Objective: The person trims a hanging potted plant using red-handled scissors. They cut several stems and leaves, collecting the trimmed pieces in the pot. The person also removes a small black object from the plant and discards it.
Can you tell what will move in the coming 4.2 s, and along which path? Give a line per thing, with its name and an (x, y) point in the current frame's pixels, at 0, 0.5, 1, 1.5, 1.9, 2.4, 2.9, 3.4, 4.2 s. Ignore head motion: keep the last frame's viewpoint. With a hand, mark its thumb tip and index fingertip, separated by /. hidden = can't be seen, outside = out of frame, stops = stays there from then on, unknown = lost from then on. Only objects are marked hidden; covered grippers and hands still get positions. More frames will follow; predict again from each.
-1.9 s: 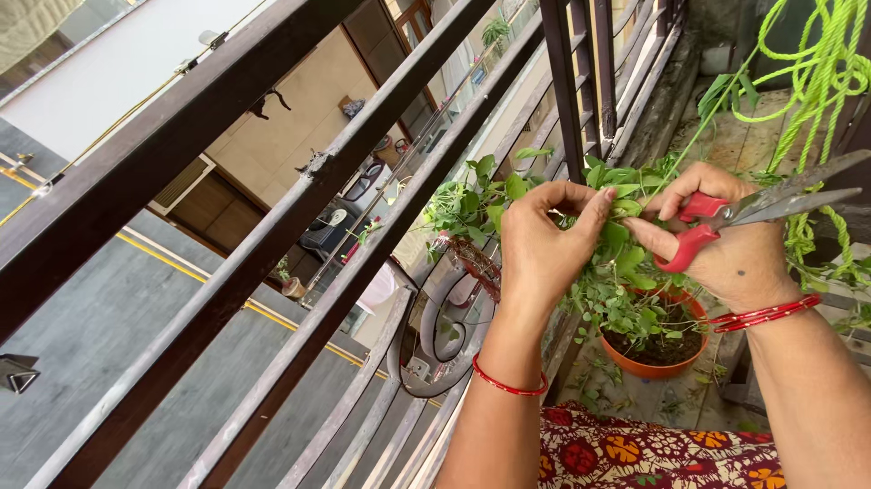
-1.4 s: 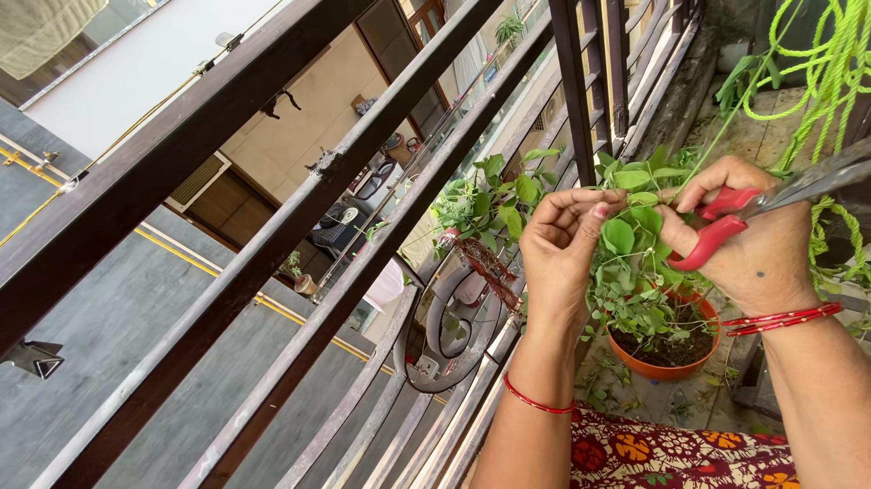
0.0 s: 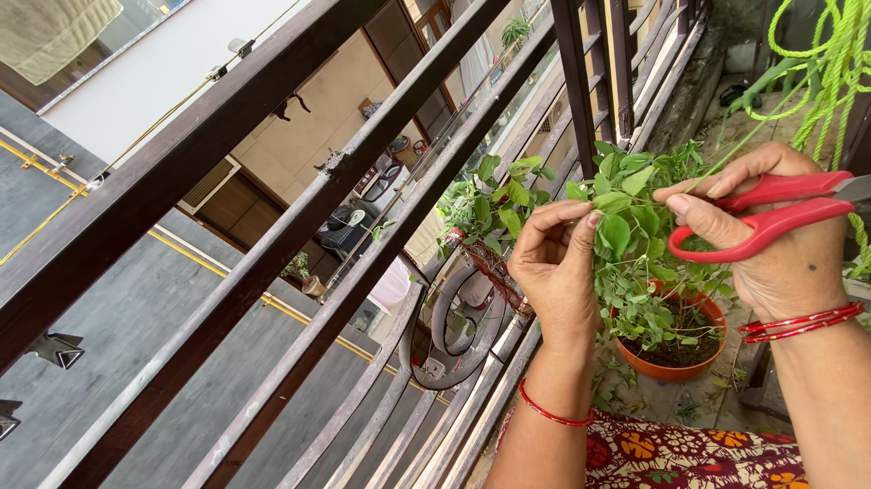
red-handled scissors: (823, 196) (823, 187) (815, 176) (799, 182) (828, 177) (816, 175) (774, 189) (761, 200) (777, 192)
leafy green vine: (626, 224) (645, 222) (647, 222) (657, 218) (651, 214) (638, 215) (638, 218) stops
left hand: (591, 216)/(580, 208) (646, 236)/(595, 209) (637, 224)/(620, 214) (636, 221)/(626, 213) (617, 213)/(603, 202) (615, 211)/(588, 187) (610, 211)/(598, 201) (628, 215)/(622, 210) (607, 213)/(602, 210)
right hand: (685, 200)/(719, 201) (691, 196)/(723, 191) (685, 200)/(714, 192) (669, 205)/(718, 192) (701, 189)/(748, 173) (680, 206)/(724, 192) (649, 228)/(682, 202) (642, 226)/(677, 204) (648, 210)/(682, 189)

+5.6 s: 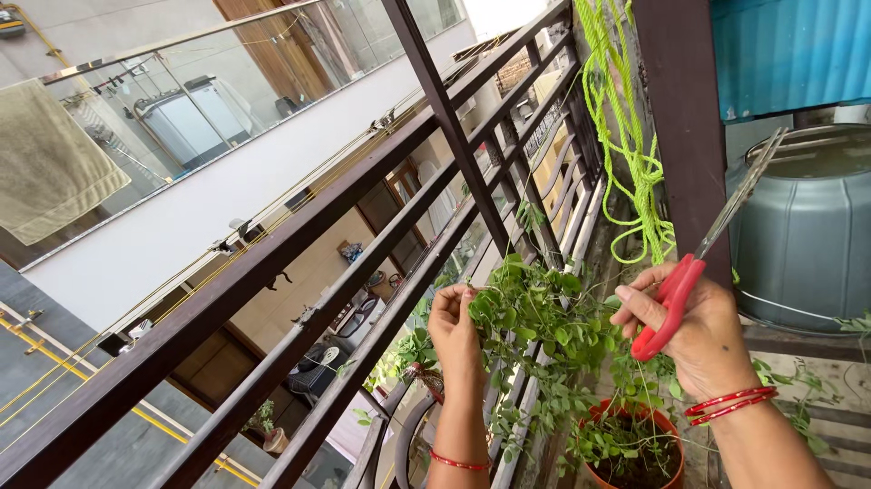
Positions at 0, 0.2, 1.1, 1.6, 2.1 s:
red-handled scissors: (697, 261) (716, 251) (756, 284) (757, 319) (761, 315)
leafy green vine: (547, 315) (547, 305) (542, 286) (528, 288) (541, 300)
left hand: (466, 288)/(467, 289) (465, 280)/(466, 281) (528, 385)/(520, 373) (525, 389)/(519, 380) (547, 374)/(532, 367)
right hand: (622, 290)/(628, 285) (642, 283)/(651, 278) (710, 253)/(722, 264) (733, 284)/(727, 293) (770, 304)/(751, 305)

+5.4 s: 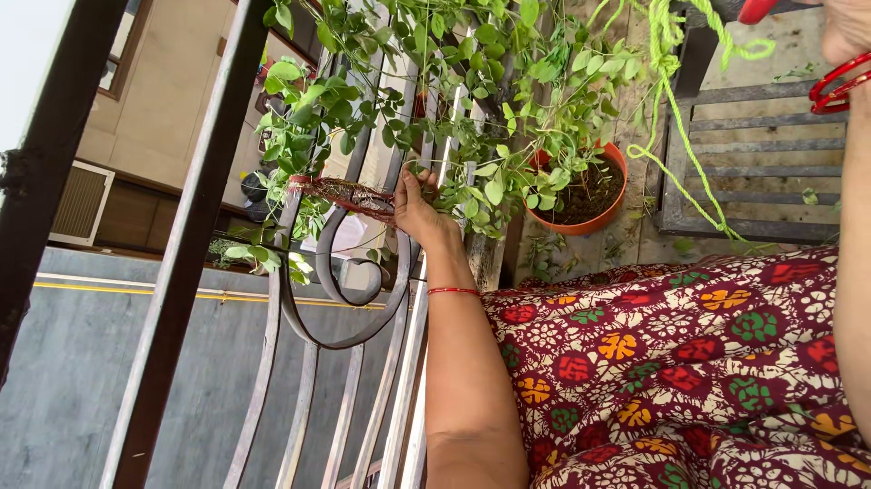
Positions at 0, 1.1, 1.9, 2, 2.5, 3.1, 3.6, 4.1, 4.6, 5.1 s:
red-handled scissors: hidden (552, 137) (546, 87) (541, 91) (524, 112) (487, 158) (477, 125) (698, 43) outside (781, 184)
leafy green vine: (490, 95) (466, 97) (450, 92) (447, 94) (459, 68) (466, 49) (458, 15) outside stops
left hand: (405, 172)/(408, 167) (417, 168)/(414, 154) (517, 166)/(509, 157) (520, 164)/(518, 159) (515, 165)/(506, 154) (511, 175)/(508, 160) (524, 191)/(509, 195) (802, 165)/(820, 132) outside (807, 178)/(809, 179)

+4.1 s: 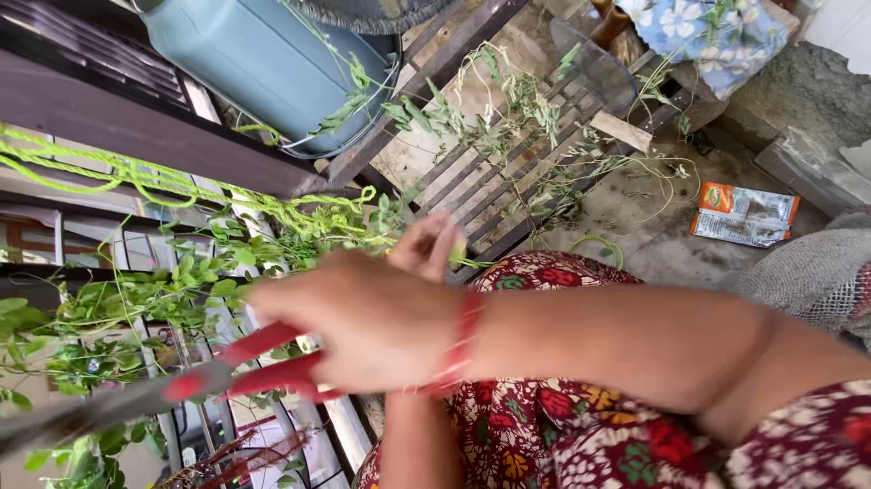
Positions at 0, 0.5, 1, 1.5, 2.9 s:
red-handled scissors: (204, 379) (503, 242) (426, 288) (403, 285) (514, 214)
bunch of wilted vine cuttings: (524, 129) (524, 129) (524, 129) (471, 121) outside
left hand: (455, 237)/(446, 212) (513, 224)/(518, 209) (433, 273)/(439, 268) (406, 271)/(412, 263) (512, 190)/(518, 180)
right hand: (311, 374)/(297, 334) (533, 282)/(524, 244) (522, 138)/(578, 74) (491, 157)/(490, 145) outside

